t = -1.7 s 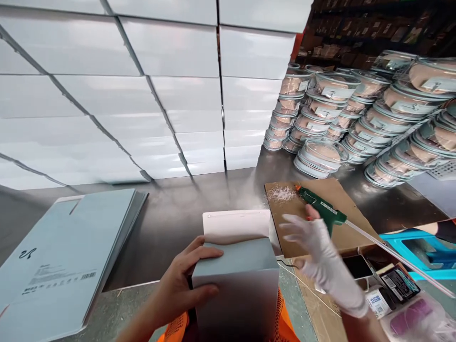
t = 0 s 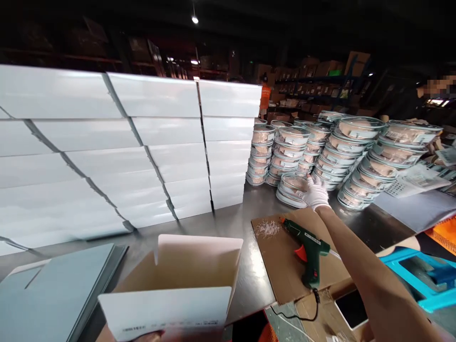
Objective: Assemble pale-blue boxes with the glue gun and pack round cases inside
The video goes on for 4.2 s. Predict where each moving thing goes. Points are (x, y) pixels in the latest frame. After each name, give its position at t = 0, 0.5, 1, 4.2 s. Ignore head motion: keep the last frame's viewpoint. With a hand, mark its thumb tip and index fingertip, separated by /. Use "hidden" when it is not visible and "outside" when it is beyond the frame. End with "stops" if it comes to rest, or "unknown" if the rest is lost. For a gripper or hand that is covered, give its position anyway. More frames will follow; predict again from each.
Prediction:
pale-blue cardboard box: hidden (201, 299) (208, 287) (218, 272)
round clear case with beige contents: (295, 184) (271, 214) (210, 280) hidden
green glue gun: (309, 246) (309, 246) (309, 246) (302, 259)
right hand: (293, 181)/(297, 176) (297, 216)/(294, 205) (269, 287)/(270, 255) (294, 265)/(284, 270)

